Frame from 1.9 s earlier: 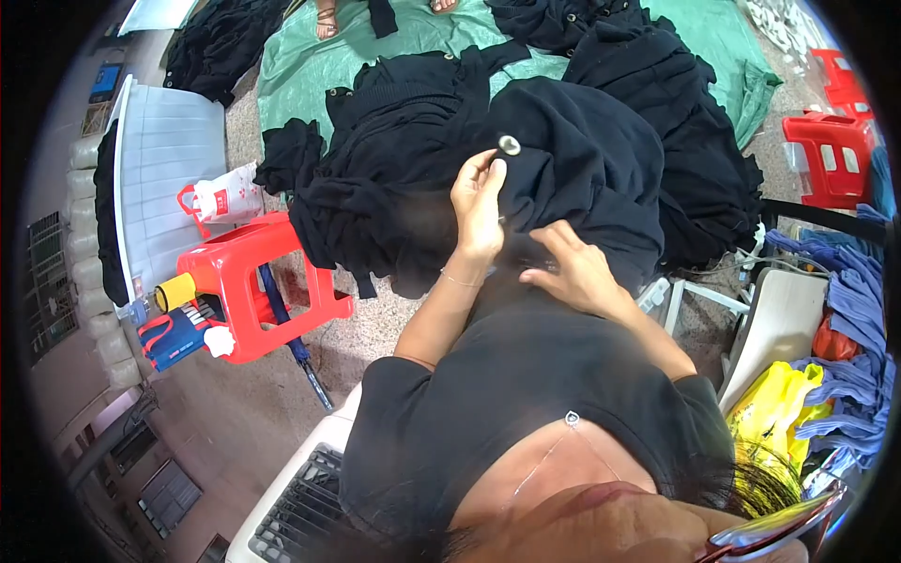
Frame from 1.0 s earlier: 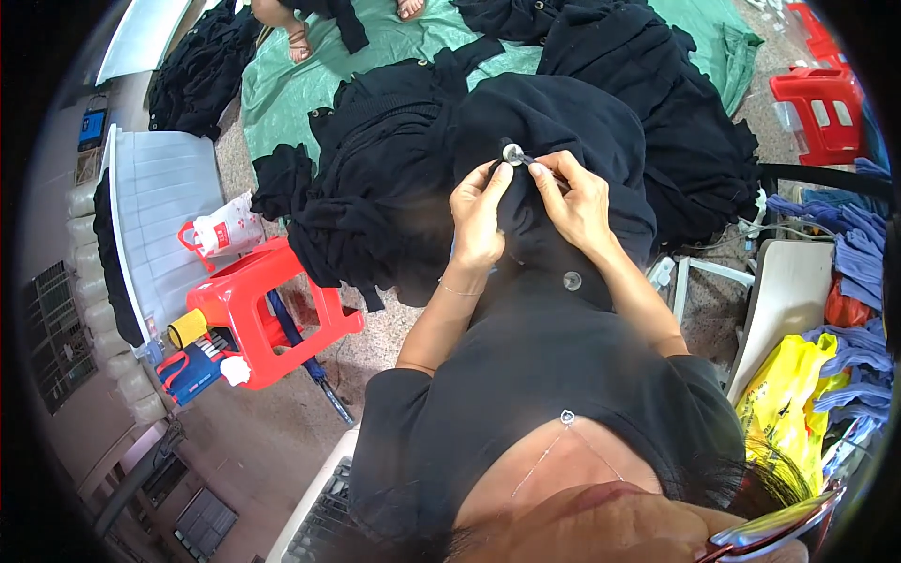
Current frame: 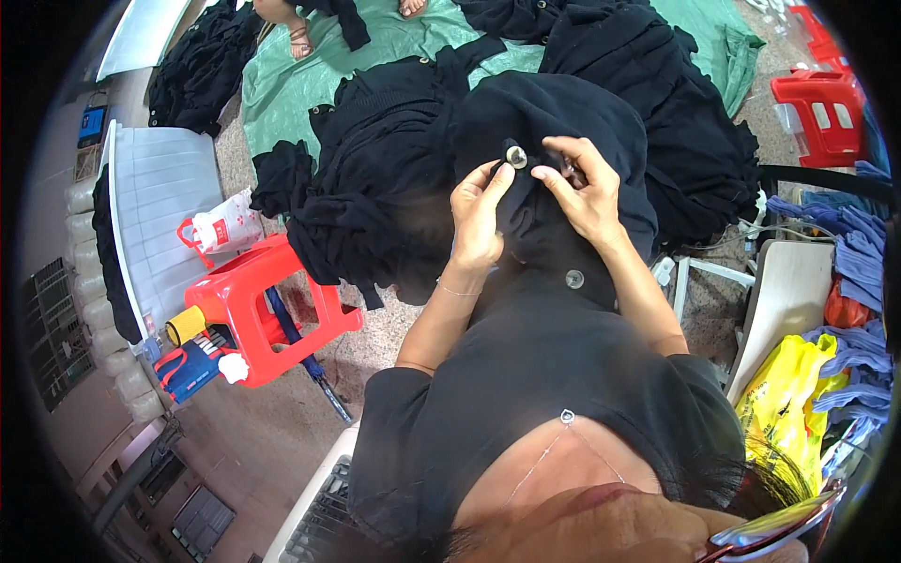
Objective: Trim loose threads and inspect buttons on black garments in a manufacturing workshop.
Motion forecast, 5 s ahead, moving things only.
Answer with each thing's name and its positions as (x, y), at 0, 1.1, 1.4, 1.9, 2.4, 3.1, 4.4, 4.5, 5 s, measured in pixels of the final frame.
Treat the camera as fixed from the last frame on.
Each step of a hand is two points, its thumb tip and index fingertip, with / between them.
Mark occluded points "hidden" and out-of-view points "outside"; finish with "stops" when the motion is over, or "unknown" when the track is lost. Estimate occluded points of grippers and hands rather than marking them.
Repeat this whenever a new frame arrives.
small thread snips: (567, 169) (539, 175) (538, 175) (539, 175) (538, 175) (563, 170) (541, 182) (540, 182) (569, 181)
right hand: (540, 166)/(550, 144) (535, 178)/(541, 172) (532, 176)/(540, 173) (532, 177)/(540, 172) (533, 178)/(541, 172) (539, 167)/(540, 158) (539, 190)/(547, 175) (537, 190)/(546, 176) (547, 182)/(552, 156)

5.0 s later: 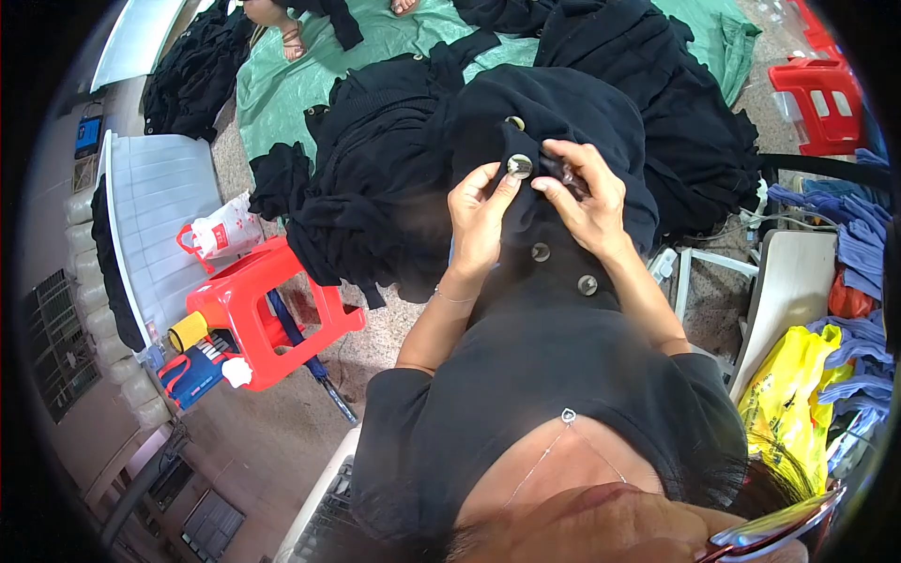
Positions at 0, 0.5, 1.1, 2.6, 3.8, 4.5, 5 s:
small thread snips: (567, 175) (554, 161) (539, 173) (541, 174) (554, 167) (554, 173) (661, 133)
left hand: (516, 175)/(519, 165) (525, 183)/(519, 165) (514, 176)/(512, 161) (519, 179)/(516, 161) (518, 182)/(521, 166) (521, 185)/(520, 166) (571, 228)/(565, 201)
right hand: (545, 177)/(549, 150) (533, 164)/(529, 164) (536, 180)/(543, 170) (538, 178)/(545, 173) (548, 170)/(554, 166) (550, 171)/(553, 165) (636, 124)/(634, 124)

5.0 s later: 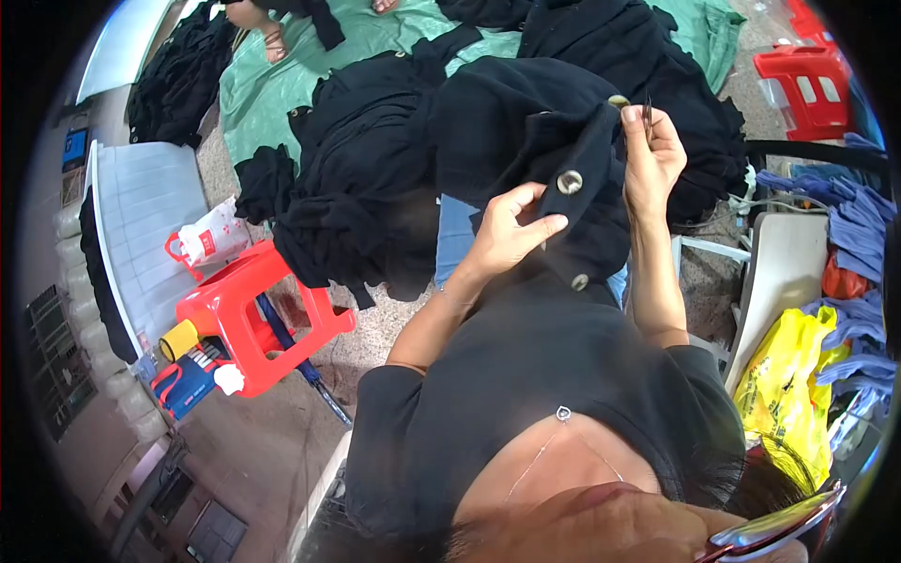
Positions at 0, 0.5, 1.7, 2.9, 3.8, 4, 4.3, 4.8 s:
small thread snips: (648, 120) (567, 160) (540, 165) (539, 168) (605, 141) (568, 173) (556, 170) (543, 178)
left hand: (560, 217)/(553, 191) (509, 167)/(516, 156) (509, 169)/(506, 150) (509, 174)/(510, 157) (518, 173)/(526, 169) (514, 165)/(526, 163) (537, 181)/(532, 169) (535, 187)/(528, 183)
right hand: (622, 111)/(620, 112) (562, 159)/(550, 138) (539, 168)/(545, 159) (537, 171)/(545, 162) (585, 133)/(587, 120) (567, 175)/(555, 150) (558, 169)/(543, 146) (549, 178)/(528, 159)

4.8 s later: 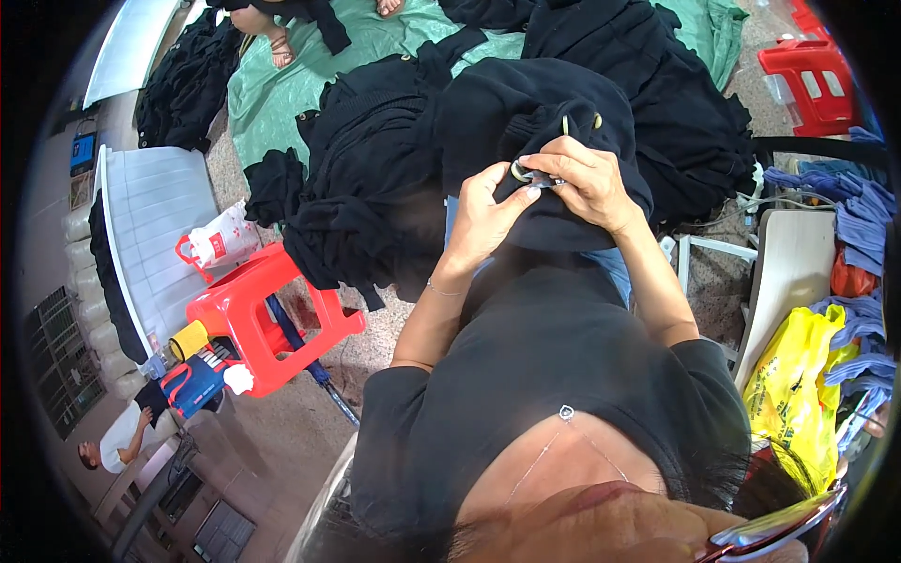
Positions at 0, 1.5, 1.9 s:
left hand: (538, 188)/(531, 183) (522, 172)/(516, 156) (521, 172)/(514, 156)
right hand: (551, 178)/(530, 159) (539, 170)/(545, 166) (539, 173)/(548, 166)

